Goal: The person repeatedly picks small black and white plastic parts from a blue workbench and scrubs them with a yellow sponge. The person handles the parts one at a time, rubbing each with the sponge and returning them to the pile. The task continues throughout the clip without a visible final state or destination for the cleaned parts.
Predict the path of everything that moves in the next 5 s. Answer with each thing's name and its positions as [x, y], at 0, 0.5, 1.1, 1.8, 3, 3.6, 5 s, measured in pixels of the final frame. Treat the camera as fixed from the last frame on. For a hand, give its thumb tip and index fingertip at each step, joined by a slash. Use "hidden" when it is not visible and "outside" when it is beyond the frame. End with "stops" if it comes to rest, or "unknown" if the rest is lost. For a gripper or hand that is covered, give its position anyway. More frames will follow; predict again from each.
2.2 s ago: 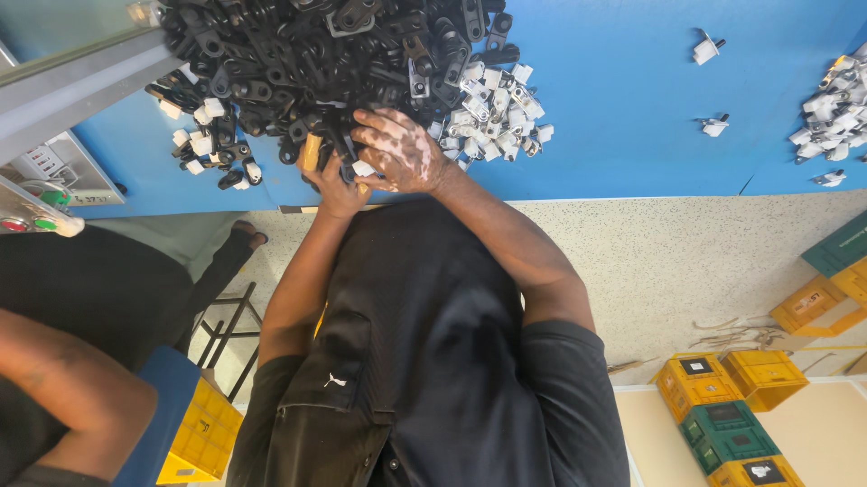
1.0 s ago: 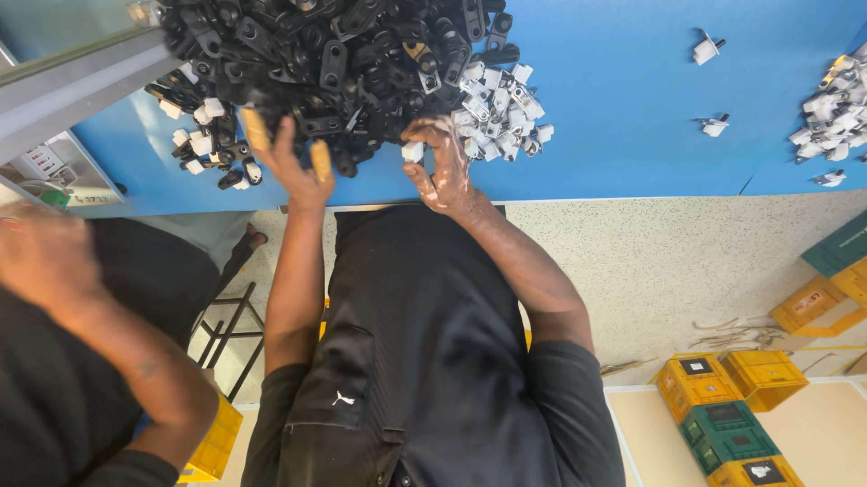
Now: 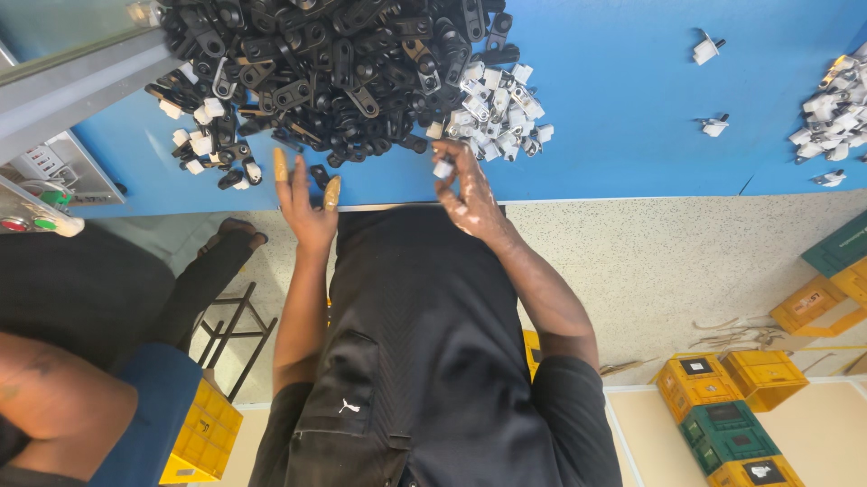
small white plastic part: [443, 168] [456, 181] [424, 200] [454, 218] [356, 333] [377, 322] hidden
black plastic link: [320, 176] [302, 177] [248, 158] hidden hidden hidden hidden
black plastic link: hidden hidden hidden [277, 109] [350, 314] [363, 310] [354, 317]
left hand: [335, 179]/[297, 157] [310, 187]/[292, 167] [269, 169]/[251, 155] [279, 128]/[251, 117] [356, 332]/[358, 304] [369, 319]/[359, 288] [347, 348]/[326, 336]
right hand: [436, 174]/[435, 146] [447, 186]/[448, 153] [425, 209]/[411, 189] [451, 229]/[447, 207] [380, 334]/[363, 323] [387, 314]/[385, 312] [374, 333]/[377, 328]

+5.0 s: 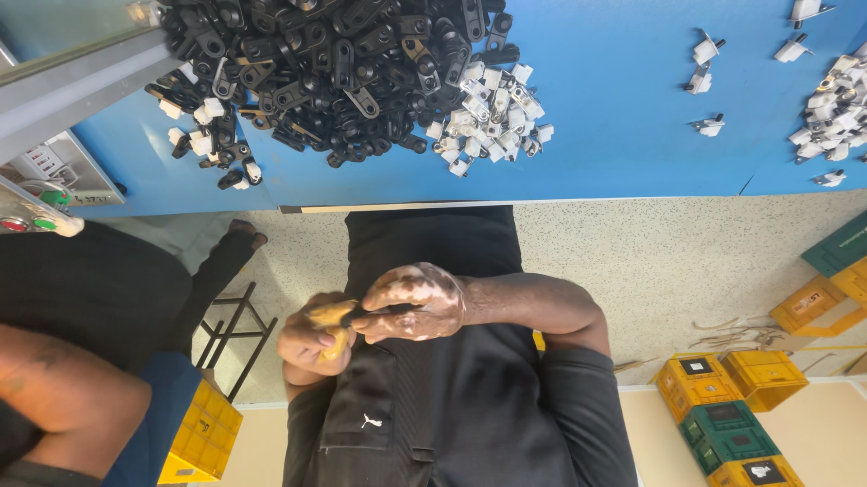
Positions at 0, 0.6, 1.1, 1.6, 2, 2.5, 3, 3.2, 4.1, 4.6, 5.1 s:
small white plastic part: hidden [372, 336] [364, 264] hidden hidden hidden hidden hidden hidden hidden hidden
black plastic link: [358, 315] [362, 325] [349, 252] hidden hidden hidden hidden hidden hidden hidden hidden
small white plastic part: hidden hidden hidden [449, 157] hidden hidden hidden [440, 318] [380, 178] [393, 137] [386, 226]
black plastic link: hidden hidden hidden [336, 157] [338, 173] [338, 167] [338, 173] [330, 157] [341, 156] [308, 159] [352, 216]
left hand: [350, 346]/[329, 334] [362, 338]/[342, 325] [343, 252]/[331, 242] [325, 176]/[311, 166] [329, 184]/[321, 176] [335, 186]/[327, 170] [333, 187]/[317, 178] [303, 156]/[305, 154] [323, 157]/[333, 151] [294, 173]/[292, 163] [346, 229]/[341, 203]
right hand: [377, 331]/[380, 326] [375, 346]/[374, 327] [383, 272]/[378, 250] [456, 180]/[444, 165] [448, 284]/[422, 281] [462, 357]/[433, 343] [441, 366]/[414, 335] [458, 348]/[428, 325] [382, 185]/[369, 151] [389, 152]/[394, 111] [390, 234]/[381, 212]

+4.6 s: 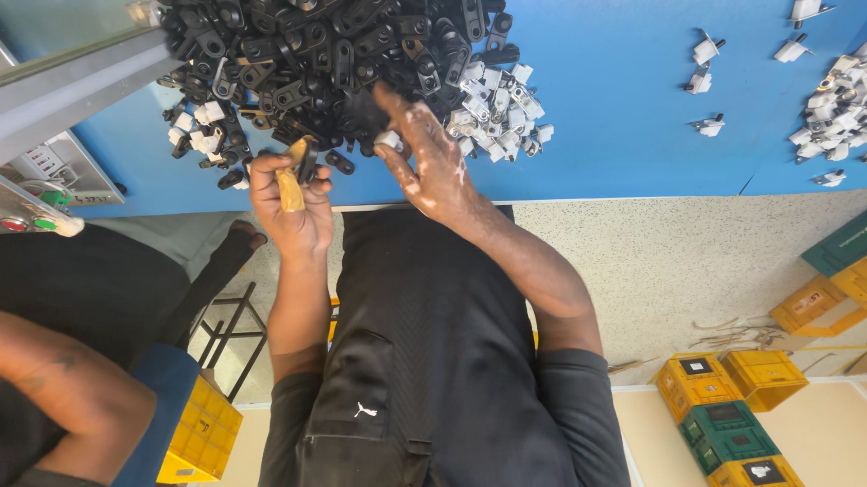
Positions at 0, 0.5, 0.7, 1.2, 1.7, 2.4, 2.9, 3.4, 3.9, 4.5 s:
small white plastic part: [389, 141] [382, 229] [381, 261] [386, 281] [392, 289] [415, 324] [414, 330] [412, 336] [406, 326] [395, 321]
black plastic link: [305, 162] [348, 220] [367, 262] [380, 287] [385, 276] [400, 309] [410, 311] [407, 310] [403, 308] [389, 304]
left hand: [290, 177]/[288, 166] [343, 232]/[338, 206] [357, 256]/[362, 234] [381, 289]/[385, 269] [375, 293]/[366, 273] [395, 328]/[382, 305] [396, 336]/[382, 322] [405, 344]/[386, 318] [401, 327]/[390, 310] [370, 313]/[384, 289]
right hand: [385, 156]/[390, 115] [387, 237]/[377, 215] [387, 261]/[386, 252] [401, 296]/[399, 291] [394, 293]/[408, 289] [405, 331]/[411, 313] [407, 323]/[419, 318] [410, 328]/[420, 322] [402, 332]/[423, 319] [392, 343]/[397, 303]

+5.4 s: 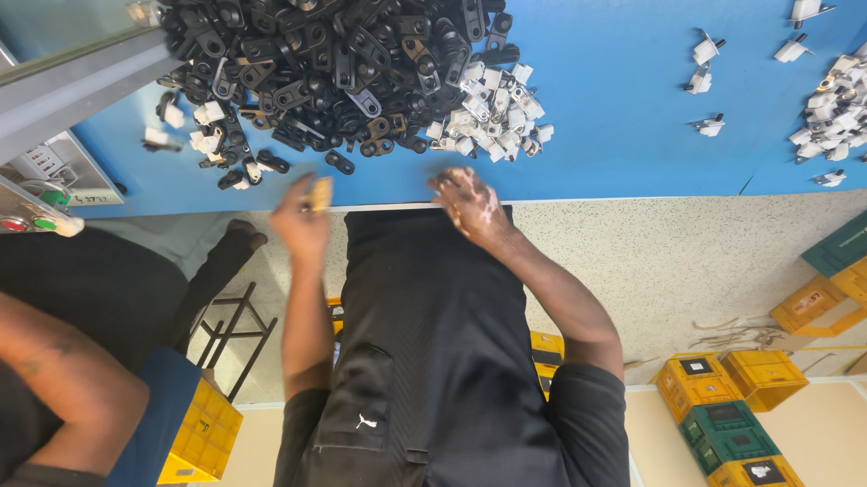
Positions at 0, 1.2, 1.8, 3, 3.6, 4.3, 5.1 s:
small white plastic part: hidden [393, 285] hidden hidden hidden [430, 296] [463, 257]
black plastic link: [340, 162] [383, 280] [390, 271] [386, 291] [401, 287] [421, 283] [460, 242]
left hand: [312, 187]/[300, 167] [384, 281]/[389, 268] [387, 278]/[378, 261] [372, 305]/[351, 292] [326, 303]/[310, 292] [416, 289]/[398, 282] [442, 254]/[434, 237]
right hand: [435, 202]/[429, 183] [407, 297]/[407, 293] [401, 283]/[415, 277] [385, 316]/[392, 298] [350, 314]/[338, 295] [432, 291]/[445, 284] [472, 277]/[483, 247]

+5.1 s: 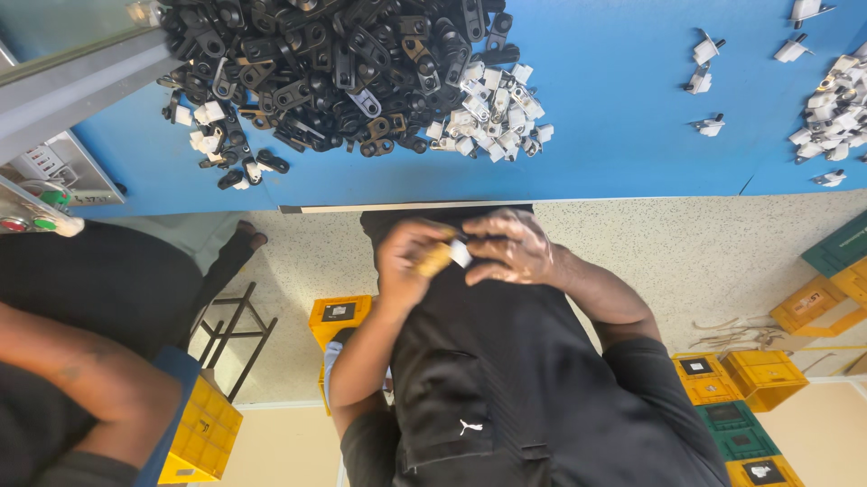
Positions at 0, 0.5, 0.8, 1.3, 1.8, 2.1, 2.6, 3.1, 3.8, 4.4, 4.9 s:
small white plastic part: [459, 253] [248, 169] [120, 118] [120, 118] [120, 118] [120, 118] [120, 118] [120, 118] [120, 118] [120, 118] hidden
black plastic link: [457, 238] [179, 154] [135, 118] [135, 118] [135, 118] [135, 118] [135, 118] [135, 118] [135, 118] [135, 118] hidden
small white plastic part: hidden hidden hidden [432, 210] [399, 272] [386, 267] hidden hidden hidden hidden [361, 340]
black plastic link: hidden hidden hidden [291, 173] [327, 237] [347, 262] [362, 287] [381, 279] [355, 294] [341, 315] hidden
left hand: [440, 252]/[432, 236] [193, 177]/[176, 179] [285, 153]/[262, 142] [300, 177]/[282, 177] [304, 236]/[314, 213] [343, 253]/[351, 234] [364, 296]/[356, 284] [358, 281]/[348, 257] [338, 296]/[330, 274] [223, 219]/[203, 200] [280, 240]/[256, 222]
right hand: [470, 275]/[481, 245] [479, 189]/[486, 173] [458, 165]/[450, 144] [438, 222]/[435, 204] [406, 288]/[386, 265] [387, 273]/[382, 259] [377, 294]/[373, 291] [372, 285]/[373, 266] [373, 311]/[373, 305] [348, 330]/[359, 322] [364, 329]/[393, 330]

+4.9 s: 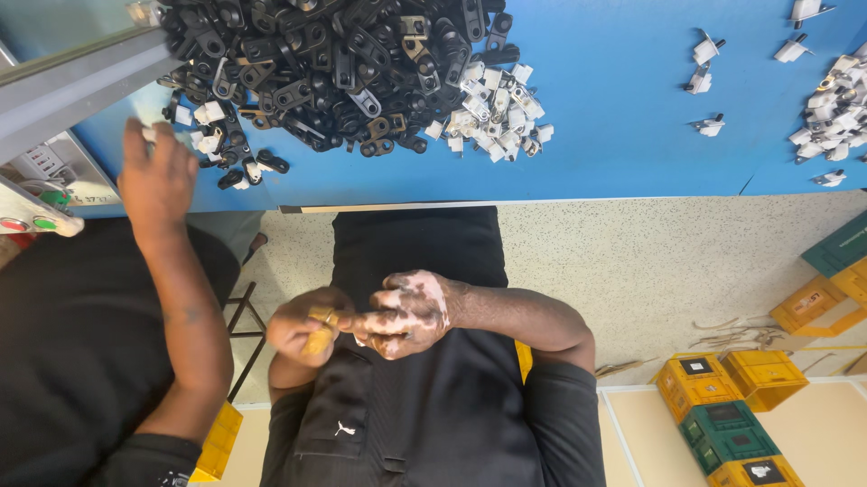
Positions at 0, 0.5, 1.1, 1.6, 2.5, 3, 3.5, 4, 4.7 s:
bunch of black-and-white assembled parts: [217, 142] [217, 142] [217, 142] [217, 142] [191, 123] [184, 128] [171, 128] [163, 130] [163, 130]
small white plastic part: [360, 340] [343, 346] [333, 329] [178, 148] hidden hidden hidden hidden hidden
small white plastic part: hidden hidden hidden hidden hidden [457, 178] [451, 180] [448, 184] [412, 239]
left hand: [278, 239]/[255, 221] [329, 336]/[314, 307] [317, 314]/[308, 291] [196, 149]/[171, 141] [232, 108]/[200, 97] [164, 130]/[148, 121] [223, 140]/[208, 129] [238, 107]/[202, 84] [271, 148]/[260, 135]
right hand: [363, 329]/[392, 330] [352, 335]/[343, 327] [335, 322]/[342, 315] [455, 164]/[456, 139] [457, 165]/[450, 140] [456, 184]/[456, 170] [451, 189]/[451, 175] [449, 191]/[449, 178] [423, 247]/[411, 231]

